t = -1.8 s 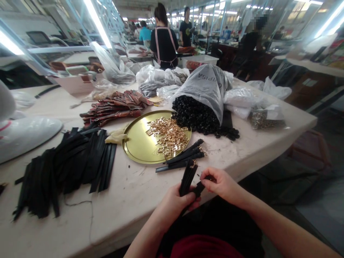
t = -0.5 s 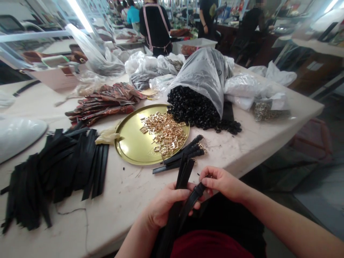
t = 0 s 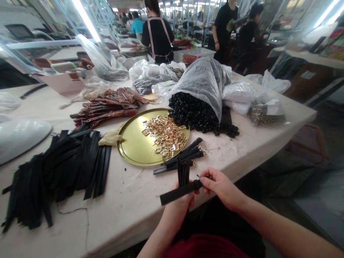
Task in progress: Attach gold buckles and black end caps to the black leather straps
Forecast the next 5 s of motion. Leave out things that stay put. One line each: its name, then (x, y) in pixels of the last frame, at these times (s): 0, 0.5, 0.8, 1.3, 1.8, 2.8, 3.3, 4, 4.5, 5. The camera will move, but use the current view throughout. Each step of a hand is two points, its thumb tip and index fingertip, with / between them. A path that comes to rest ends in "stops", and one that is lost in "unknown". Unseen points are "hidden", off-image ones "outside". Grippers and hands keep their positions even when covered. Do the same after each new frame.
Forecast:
bunch of black leather straps: (183, 178) (184, 188) (182, 179) (183, 177) (186, 179) hidden hidden (145, 180) (150, 194) (172, 197)
black leather strap with gold buckle: (181, 192) (183, 177) (178, 189) (182, 186) (189, 172) hidden hidden (174, 159) (173, 175) (177, 167)
left hand: (198, 185)/(196, 190) (198, 182)/(198, 189) (196, 184)/(196, 185) (198, 189)/(193, 179) (200, 184)/(197, 179) unknown
right hand: (201, 180)/(201, 181) (200, 174)/(200, 176) (199, 178)/(201, 179) (199, 178)/(199, 180) (201, 173)/(196, 174) (190, 203)/(190, 197) unknown

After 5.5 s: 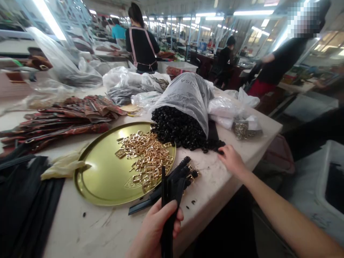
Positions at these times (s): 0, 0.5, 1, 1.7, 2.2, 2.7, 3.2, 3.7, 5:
bunch of black leather straps: (169, 216) (177, 232) (177, 231) (186, 207) (189, 213) (183, 223) (180, 233) (175, 224) (135, 226)
black leather strap: hidden hidden hidden hidden hidden (190, 191) (189, 201) (188, 211) (148, 195)
small black loop cap: hidden hidden hidden (202, 155) (206, 153) (197, 183) (195, 184) (192, 199) hidden
left hand: (179, 201)/(177, 208) (187, 208)/(185, 215) (188, 206)/(186, 209) (193, 186)/(193, 189) (198, 188)/(195, 190) (193, 198)/(189, 200) (190, 206)/(190, 206) (188, 213)/(188, 212) (147, 200)/(147, 211)
right hand: (219, 155)/(218, 151) (214, 156)/(214, 156) (209, 151)/(207, 154) (204, 158)/(201, 157) (208, 154)/(207, 151) (199, 183)/(198, 184) (198, 186)/(194, 179) (193, 198)/(189, 193) (167, 158)/(169, 160)

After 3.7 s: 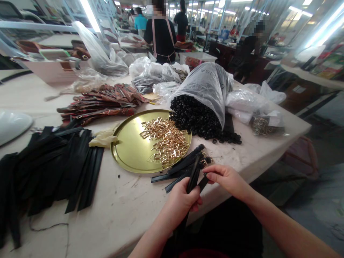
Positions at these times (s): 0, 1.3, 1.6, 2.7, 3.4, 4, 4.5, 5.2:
bunch of black leather straps: (189, 193) (159, 187) (169, 194) (180, 205) (178, 202) (188, 219) (188, 204) (189, 203)
black leather strap: (201, 186) (169, 166) (178, 171) (192, 187) (193, 189) (203, 207) (202, 194) (202, 197)
gold buckle: hidden hidden (190, 163) (202, 183) (200, 180) (203, 208) (200, 197) (200, 199)
left hand: (200, 187)/(201, 187) (168, 169)/(168, 178) (179, 172)/(179, 177) (193, 191)/(191, 193) (193, 196)/(189, 197) (206, 215)/(205, 206) (203, 198)/(201, 196) (204, 202)/(200, 202)
right hand: (207, 176)/(203, 172) (184, 141)/(185, 143) (192, 163)/(191, 160) (204, 180)/(198, 176) (204, 179)/(199, 175) (206, 208)/(203, 199) (205, 198)/(200, 197) (204, 195)/(202, 198)

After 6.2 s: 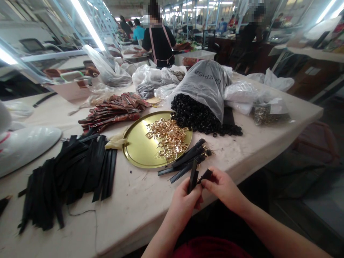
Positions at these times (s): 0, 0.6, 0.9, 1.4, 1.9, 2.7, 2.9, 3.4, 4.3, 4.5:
bunch of black leather straps: (192, 185) (190, 181) (187, 188) (187, 177) (189, 172) (194, 192) (195, 193) (197, 189) (192, 186) (192, 188)
black leather strap: (204, 178) (202, 180) (200, 180) (194, 170) (199, 168) (212, 195) (213, 203) (212, 201) (204, 184) (203, 187)
gold buckle: (199, 183) (196, 182) hidden hidden hidden hidden (208, 196) (210, 195) (213, 178) (213, 178)
left hand: (203, 185)/(203, 188) (202, 184)/(198, 181) (202, 182)/(197, 186) (198, 167)/(195, 173) (199, 169)/(197, 173) (211, 196)/(203, 191) (209, 200)/(203, 193) (209, 198)/(206, 193) (202, 191)/(202, 186) (203, 194)/(203, 189)
right hand: (202, 181)/(204, 183) (206, 182)/(204, 191) (226, 146)/(222, 148) unknown

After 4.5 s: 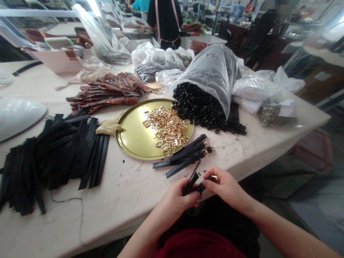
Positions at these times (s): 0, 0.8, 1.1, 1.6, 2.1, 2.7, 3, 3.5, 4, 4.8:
bunch of black leather straps: (189, 186) (193, 198) (190, 192) (189, 193) (186, 191) (168, 175) (146, 168) (144, 178) (200, 226) (195, 177)
black leather strap: (202, 186) (206, 206) (204, 198) (203, 195) (200, 197) (184, 167) (176, 163) (180, 166) stops
gold buckle: (213, 178) hidden hidden (214, 185) hidden hidden hidden hidden hidden hidden
left hand: (200, 194)/(200, 188) (208, 207)/(207, 203) (201, 200)/(202, 195) (201, 202)/(200, 195) (198, 200)/(199, 195) (184, 167)/(181, 169) (159, 149)/(159, 156) (156, 169)/(158, 171) (203, 199)/(219, 214) (199, 163)/(207, 167)
right hand: (203, 184)/(205, 181) (210, 206)/(209, 208) (210, 197)/(205, 192) (207, 191)/(206, 189) (203, 209)/(195, 193) (187, 173)/(185, 166) (188, 152)/(184, 146) (189, 178)/(185, 168) (211, 174)/(216, 181) (224, 131)/(221, 128)

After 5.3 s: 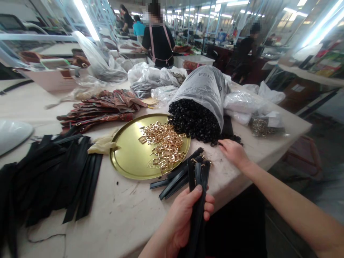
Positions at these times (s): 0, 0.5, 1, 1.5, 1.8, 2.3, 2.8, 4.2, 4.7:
bunch of black leather straps: (197, 204) (195, 211) (191, 206) (191, 203) (191, 199) (156, 203) (151, 193) (183, 201) (181, 201)
black leather strap: hidden (206, 194) (202, 190) (204, 199) (205, 193) (166, 183) (162, 173) (194, 193) (195, 187)
gold buckle: hidden hidden hidden hidden hidden hidden (178, 152) (198, 182) (189, 189)
small black loop cap: (219, 143) (216, 186) (209, 181) (209, 192) hidden hidden hidden hidden hidden
left hand: (202, 185)/(206, 190) (205, 197)/(207, 204) (201, 194)/(202, 197) (201, 208)/(203, 206) (204, 202)/(200, 198) (167, 187)/(169, 192) (162, 177)/(163, 184) (194, 199)/(195, 203) (194, 194)/(194, 193)
right hand: (220, 147)/(217, 143) (219, 186)/(214, 182) (211, 180)/(212, 182) (209, 197)/(206, 193) (201, 203)/(200, 205) (189, 156)/(188, 156) (175, 153)/(180, 154) (201, 185)/(197, 178) (191, 187)/(193, 185)

